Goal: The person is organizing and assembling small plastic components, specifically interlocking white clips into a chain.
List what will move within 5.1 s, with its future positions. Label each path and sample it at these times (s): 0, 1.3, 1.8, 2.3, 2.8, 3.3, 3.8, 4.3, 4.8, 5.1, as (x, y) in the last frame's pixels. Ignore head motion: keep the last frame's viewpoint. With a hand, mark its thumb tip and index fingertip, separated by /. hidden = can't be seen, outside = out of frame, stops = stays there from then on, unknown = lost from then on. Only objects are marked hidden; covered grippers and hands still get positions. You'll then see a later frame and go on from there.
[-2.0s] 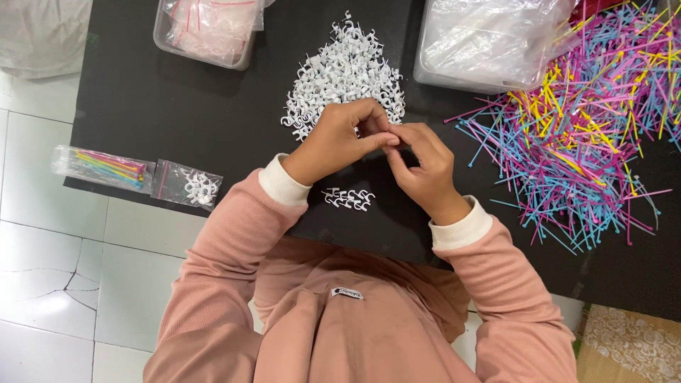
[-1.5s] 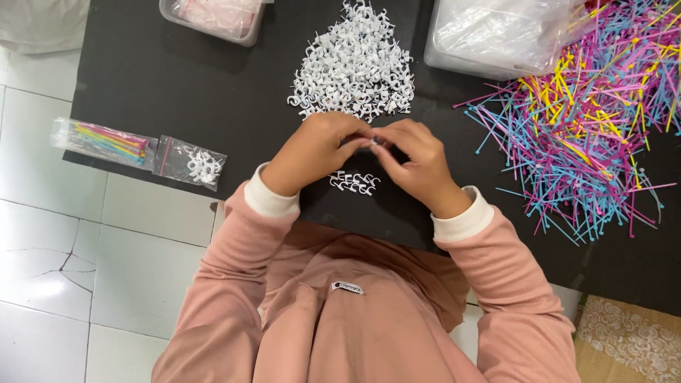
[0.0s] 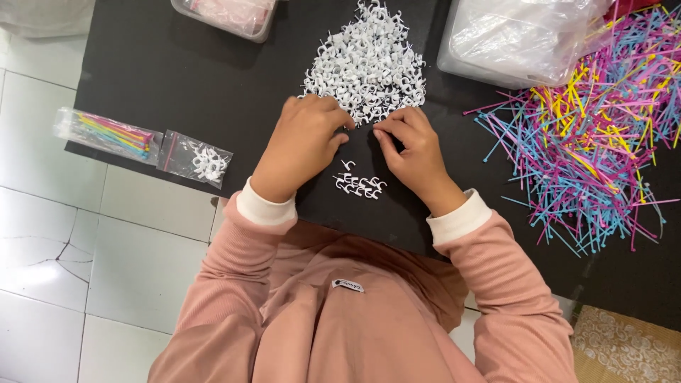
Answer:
white plastic cable clip: hidden (375, 143) (361, 169) stops
white plastic cable clip: hidden hidden hidden hidden hidden hidden hidden (386, 126) (382, 150) (377, 167)
left hand: (346, 139)/(347, 131) (369, 146)/(390, 121) (344, 168)/(343, 165) (345, 171)/(341, 167) (349, 168)/(346, 164) (368, 114)/(366, 119) (385, 117)/(378, 118) (382, 128)/(394, 104) (375, 156)/(397, 133) (365, 158)/(361, 154)
right hand: (378, 128)/(375, 128) (376, 146)/(375, 139) (362, 173)/(363, 168) (359, 177)/(361, 168) (374, 147)/(369, 150) (391, 126)/(386, 124) (384, 125)/(386, 115) (387, 128)/(393, 112) (383, 152)/(385, 145) (378, 170)/(379, 162)

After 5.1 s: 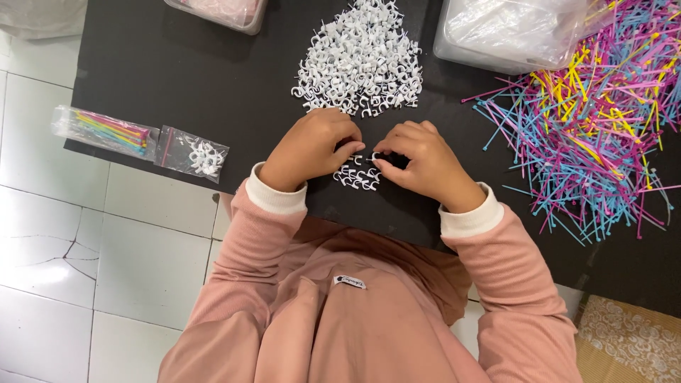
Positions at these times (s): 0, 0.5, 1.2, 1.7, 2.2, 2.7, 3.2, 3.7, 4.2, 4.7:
white plastic cable clip: hidden hidden (365, 112) (366, 112) (367, 118) (372, 122) (369, 131) (381, 143) (378, 159) (373, 162)
left hand: (362, 148)/(357, 144) (363, 150)/(362, 146) (355, 116)/(354, 114) (364, 117)/(358, 112) (362, 121)/(358, 116) (365, 119)/(363, 116) (367, 121)/(359, 125) (361, 137)/(362, 135) (350, 152)/(351, 150) (343, 154)/(352, 153)
right hand: (375, 159)/(376, 151) (368, 164)/(370, 154) (381, 125)/(374, 123) (378, 116)/(372, 113) (372, 121)/(373, 115) (377, 117)/(376, 118) (371, 130)/(367, 125) (385, 137)/(381, 137) (380, 156)/(377, 153) (378, 160)/(372, 159)

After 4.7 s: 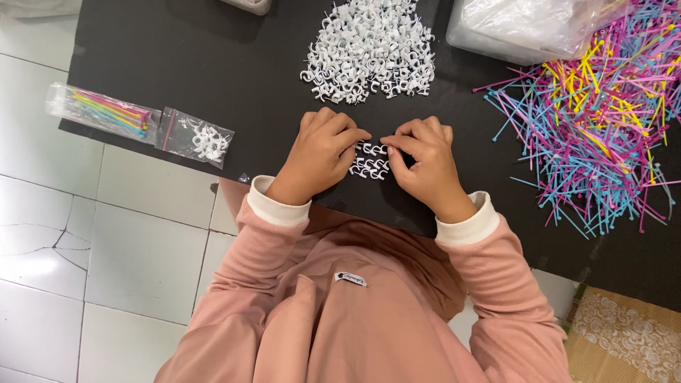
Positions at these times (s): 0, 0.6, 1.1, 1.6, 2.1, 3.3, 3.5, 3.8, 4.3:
white plastic cable clip: hidden hidden hidden hidden (373, 80) (398, 149) (397, 153) stops
left hand: (354, 140)/(363, 139) (348, 145)/(363, 146) (356, 129)/(369, 122) (369, 65)/(379, 60) (367, 87)/(367, 80) (386, 119)/(392, 116) (377, 129)/(381, 123) (364, 127)/(371, 128) (365, 129)/(369, 132)
right hand: (389, 147)/(383, 146) (389, 151)/(383, 151) (397, 128)/(387, 127) (374, 80)/(382, 78) (381, 77)/(386, 80) (404, 142)/(404, 144) (403, 147)/(405, 150) (396, 147)/(398, 151) (397, 148)/(396, 151)

